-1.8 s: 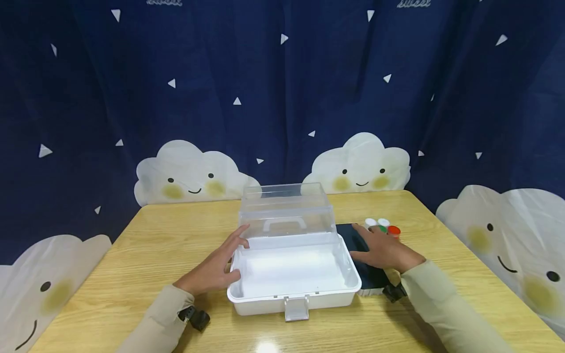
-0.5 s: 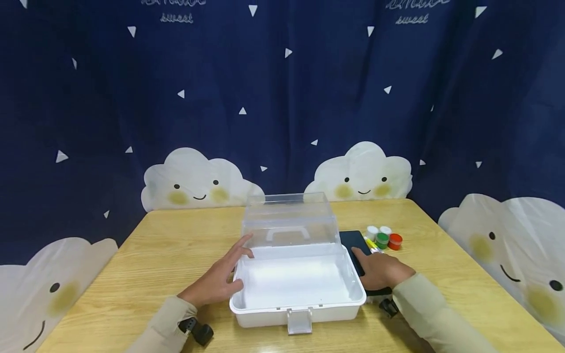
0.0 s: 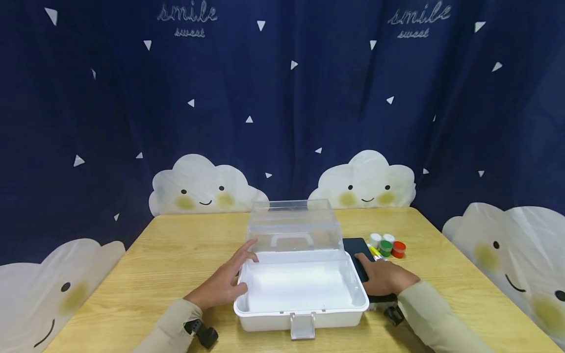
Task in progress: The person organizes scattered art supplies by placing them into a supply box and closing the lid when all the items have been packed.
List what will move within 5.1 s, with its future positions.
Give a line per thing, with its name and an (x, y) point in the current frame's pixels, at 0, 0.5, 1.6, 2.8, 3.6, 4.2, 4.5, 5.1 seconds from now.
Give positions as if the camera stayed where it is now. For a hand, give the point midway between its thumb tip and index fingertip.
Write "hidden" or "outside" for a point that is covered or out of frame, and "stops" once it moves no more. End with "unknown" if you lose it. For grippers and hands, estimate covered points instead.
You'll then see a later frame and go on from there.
paint palette case with dark teal lid: (363, 269) (364, 269) (364, 248) (365, 223) (360, 206) (339, 216) (327, 226) (314, 248)
right hand: (356, 273) (356, 275) (368, 250) (378, 227) (374, 215) (358, 223) (350, 231) (339, 251)

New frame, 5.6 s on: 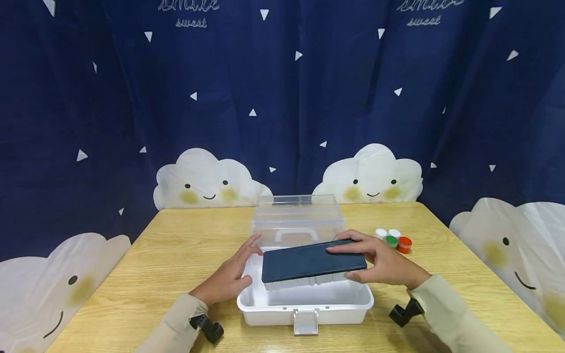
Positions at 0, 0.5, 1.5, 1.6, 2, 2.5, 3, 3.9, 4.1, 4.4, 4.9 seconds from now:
paint palette case with dark teal lid: (313, 265) (311, 275) (309, 283) (309, 283) (309, 285) stops
right hand: (341, 261) (336, 271) (330, 283) (330, 283) (331, 284) (335, 284) (341, 282) (343, 281) stops

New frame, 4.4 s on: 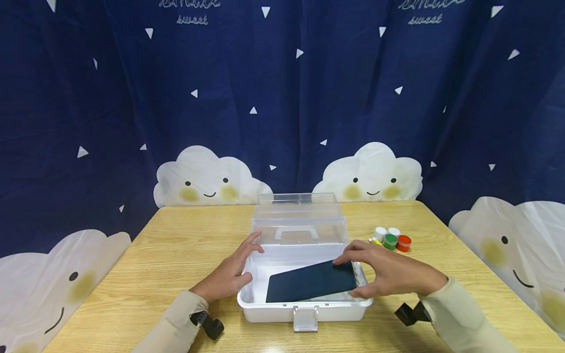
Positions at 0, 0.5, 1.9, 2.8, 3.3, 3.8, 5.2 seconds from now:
right hand: (343, 279) (346, 280) (346, 282) (350, 277) (351, 275) (357, 264) (376, 251)

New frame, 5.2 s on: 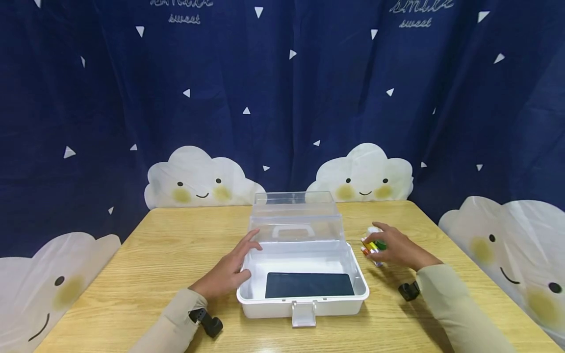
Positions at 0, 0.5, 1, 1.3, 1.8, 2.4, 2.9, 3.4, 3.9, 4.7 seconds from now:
small orange paint tube: (369, 256) (369, 256) (369, 256) (369, 256) (369, 256) (367, 255) (367, 256) (366, 257) (366, 254) (363, 240)

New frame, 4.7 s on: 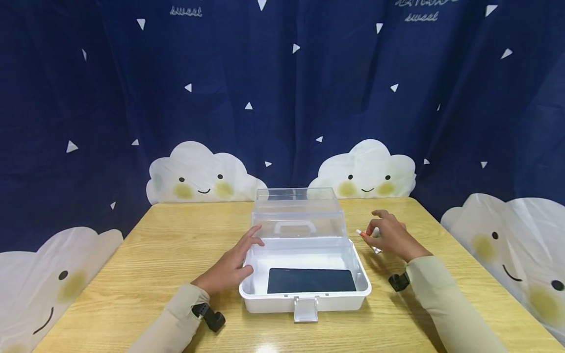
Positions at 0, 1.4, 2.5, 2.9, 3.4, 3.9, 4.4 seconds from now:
small orange paint tube: (365, 237) (344, 235) (336, 240) (334, 243) stops
right hand: (369, 239) (348, 237) (339, 242) stops

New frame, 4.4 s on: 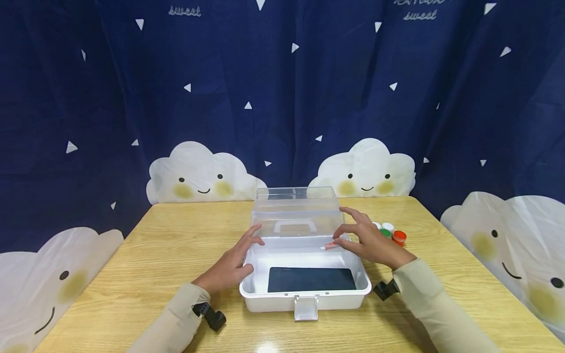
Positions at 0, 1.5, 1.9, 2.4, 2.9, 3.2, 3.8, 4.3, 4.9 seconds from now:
right hand: (338, 241) (365, 227) (369, 229) (371, 232) (372, 234) (373, 234) (373, 235) (373, 237) (372, 240)

